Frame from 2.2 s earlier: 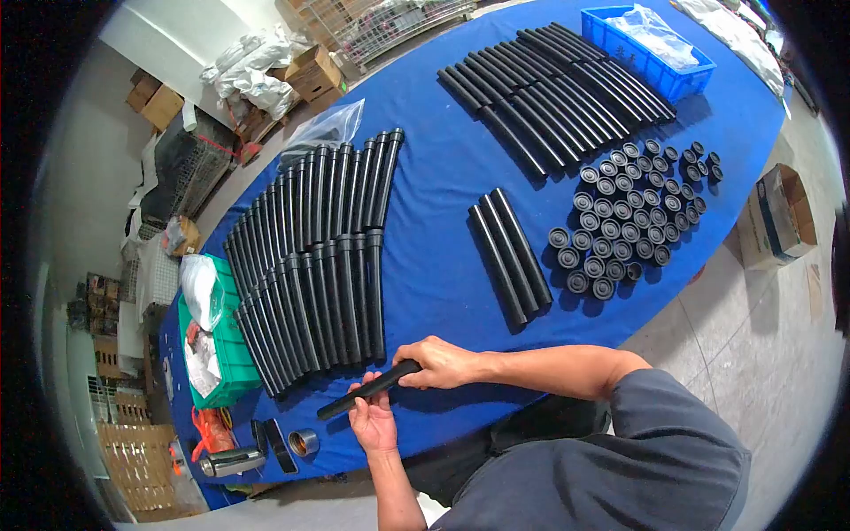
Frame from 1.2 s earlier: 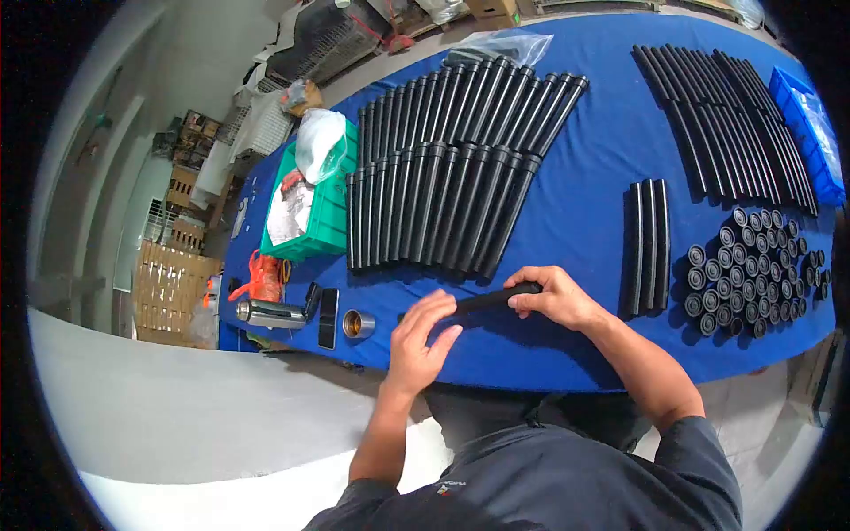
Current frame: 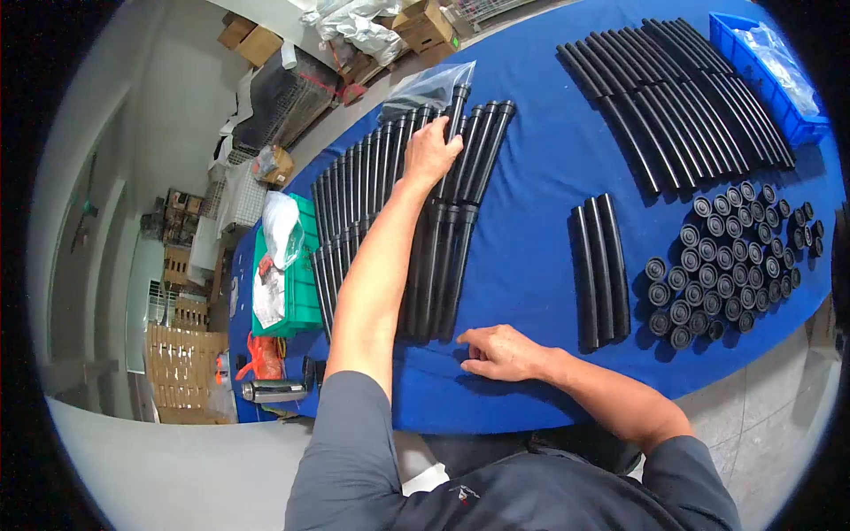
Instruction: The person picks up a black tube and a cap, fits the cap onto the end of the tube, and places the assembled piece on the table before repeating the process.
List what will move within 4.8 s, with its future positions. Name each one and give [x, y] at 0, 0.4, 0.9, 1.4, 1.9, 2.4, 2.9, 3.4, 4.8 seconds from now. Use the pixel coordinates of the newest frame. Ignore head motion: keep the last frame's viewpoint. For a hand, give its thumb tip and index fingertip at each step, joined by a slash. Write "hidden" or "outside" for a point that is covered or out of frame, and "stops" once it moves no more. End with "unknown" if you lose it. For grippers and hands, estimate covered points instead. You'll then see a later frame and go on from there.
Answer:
black tube: [586, 276] [586, 276] [586, 276] [586, 276] [581, 279] [573, 280] [458, 353] [453, 379] [446, 376]
left hand: [459, 136]/[444, 117] [460, 150]/[451, 133] [465, 153]/[447, 138] [542, 216]/[543, 196] [574, 288]/[585, 276] [588, 287]/[582, 275] [446, 352]/[447, 340] [441, 374]/[448, 375] [411, 373]/[431, 381]
right hand: [468, 366]/[466, 345] [467, 367]/[465, 345] [468, 367]/[467, 349] [468, 368]/[466, 349] [470, 372]/[475, 358] [470, 368]/[462, 353] [465, 381]/[447, 357] [467, 395]/[441, 368] [470, 390]/[436, 369]

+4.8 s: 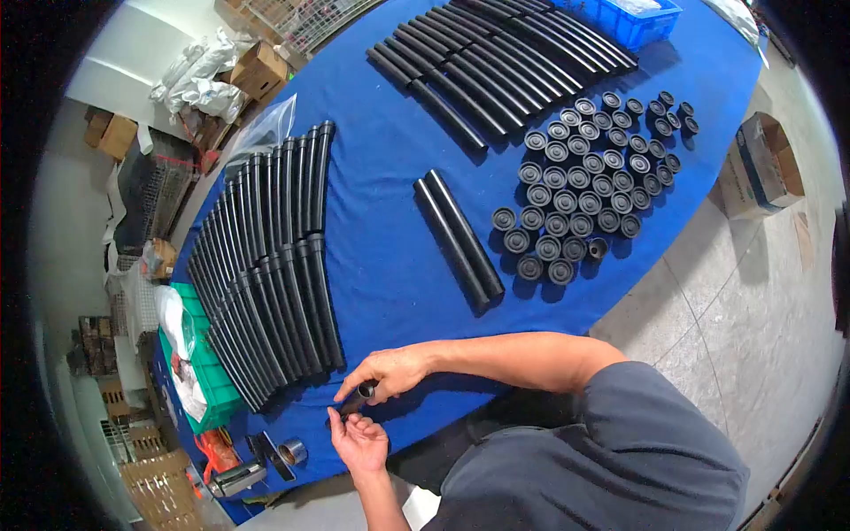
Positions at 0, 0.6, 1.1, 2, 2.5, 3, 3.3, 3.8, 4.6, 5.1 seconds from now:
round black cap: [503, 219] [503, 219] [503, 219] [503, 219] [503, 219] [506, 218] [505, 220] [370, 290] stops
left hand: [326, 410]/[344, 411] [331, 410]/[351, 402] [328, 412]/[355, 405] [360, 410]/[345, 399] [344, 390]/[332, 364] [492, 236]/[510, 200] [495, 227]/[510, 198] [377, 296]/[362, 276] [348, 420]/[360, 408] [334, 410]/[346, 393]
right hand: [377, 405]/[337, 398] [366, 400]/[335, 388] [364, 401]/[340, 385] [367, 406]/[344, 384] [374, 393]/[367, 384] [370, 391]/[375, 386] [378, 386]/[367, 373] [376, 395]/[362, 382] [364, 390]/[345, 380] [357, 392]/[345, 375]

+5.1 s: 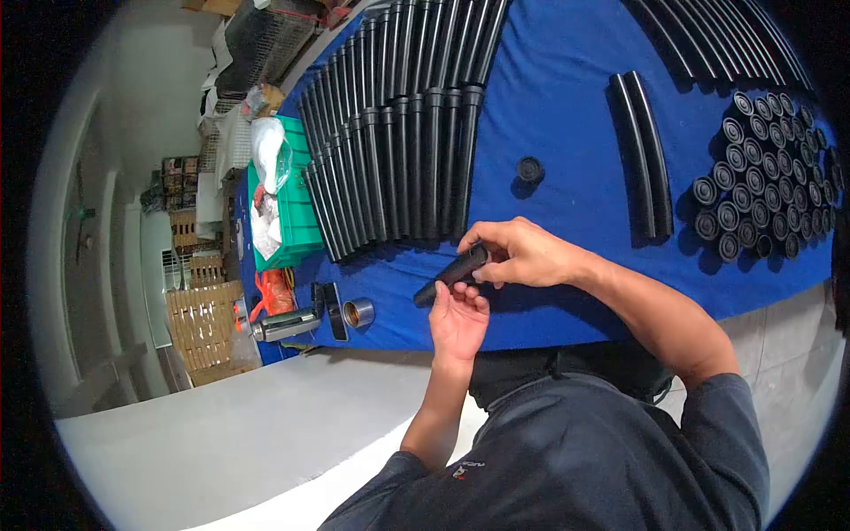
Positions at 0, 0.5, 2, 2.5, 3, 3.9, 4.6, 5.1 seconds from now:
black tube: [452, 275] [429, 281] [412, 281] [411, 279] [428, 282] [432, 283] [435, 283] [437, 279]
round black cap: [530, 170] hidden [473, 260] [473, 263] [491, 250] [489, 253] [487, 256] [489, 261]
left hand: [431, 287]/[453, 272] [454, 287]/[443, 265] [450, 273]/[433, 260] [447, 271]/[436, 257] [420, 293]/[415, 273] stops
right hand: [478, 278]/[468, 253] [516, 188]/[505, 150] [475, 273]/[461, 249] [475, 275]/[465, 249] [476, 273]/[475, 251] [476, 275]/[474, 256] [480, 277]/[477, 253] [478, 279]/[479, 260]

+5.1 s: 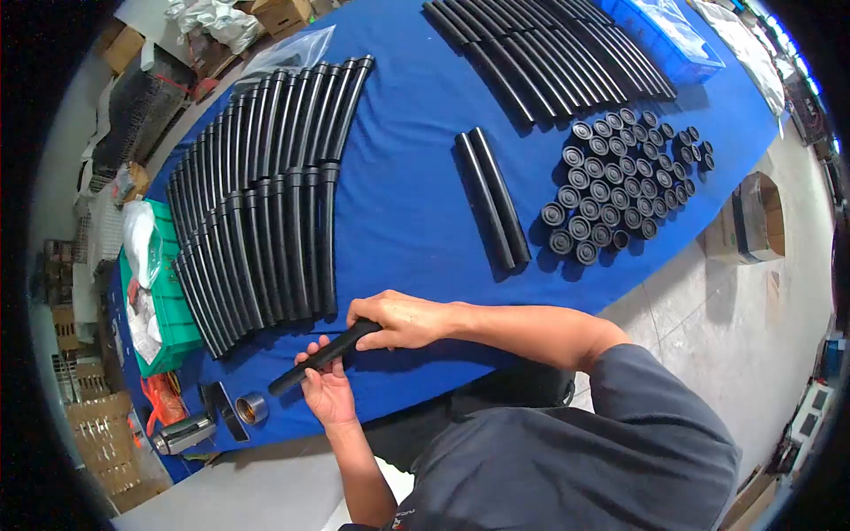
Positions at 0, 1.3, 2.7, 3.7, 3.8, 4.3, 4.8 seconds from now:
right hand: [361, 346]/[357, 328] [362, 351]/[356, 332] [355, 346]/[350, 330] [358, 344]/[353, 327] [357, 342]/[348, 323] stops

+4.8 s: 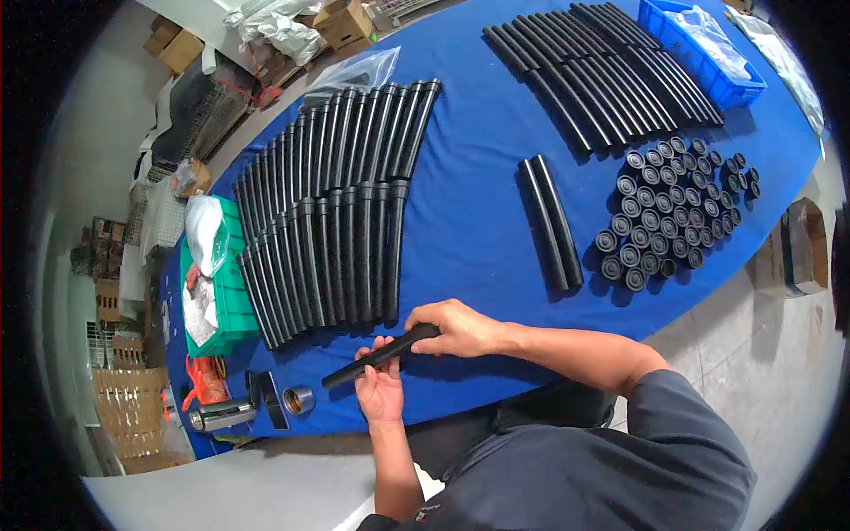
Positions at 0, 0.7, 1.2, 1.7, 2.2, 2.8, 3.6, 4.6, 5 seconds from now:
black tube: [379, 356] [379, 354] [382, 350] [385, 364] [304, 270] [319, 262] [327, 257] stops
black tube: [547, 224] [547, 224] [547, 224] [547, 224] [547, 224] [547, 224] [547, 224] [506, 232] [419, 325]
round black cap: [428, 331] [427, 332] [432, 314] [431, 323] [300, 209] [317, 199] [326, 197] stops
left hand: [367, 369]/[363, 350] [363, 366]/[363, 349] [406, 377]/[394, 364] [393, 376]/[388, 345] [326, 263]/[303, 236] [330, 249]/[315, 222] [492, 239]/[491, 207] [508, 238]/[512, 227] [410, 337]/[410, 314]
right hand: [413, 350]/[408, 326] [413, 349]/[411, 329] [420, 332]/[414, 326] [422, 344]/[415, 335] [413, 323]/[406, 295] [415, 326]/[409, 306] [428, 353]/[429, 354] stops

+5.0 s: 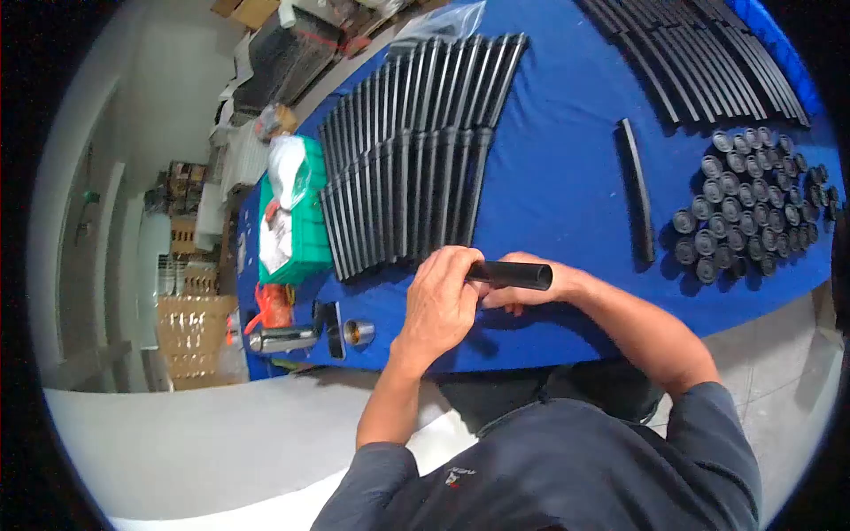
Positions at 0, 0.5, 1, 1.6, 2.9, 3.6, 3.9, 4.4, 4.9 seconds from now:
black tube: [485, 272] [463, 309] [442, 307] [435, 311] [455, 298] [461, 296] [460, 294] [467, 294] [454, 297]
round black cap: [684, 222] [684, 222] [684, 222] [684, 222] [684, 222] [684, 222] [686, 222] [545, 191] [506, 216]
left hand: [472, 282]/[476, 258] [462, 324]/[457, 303] [421, 301]/[430, 297] [411, 310]/[429, 305] [454, 310]/[444, 291] [663, 234]/[675, 213] [676, 229]/[684, 219] [550, 209]/[552, 169] [483, 237]/[472, 218]
right hand: [488, 304]/[491, 300] [492, 303]/[469, 289] [480, 288]/[468, 290] [485, 295]/[472, 291] [485, 297]/[469, 286] [496, 291]/[482, 277] [492, 298]/[481, 281] [488, 299]/[472, 277] [488, 299]/[481, 277]

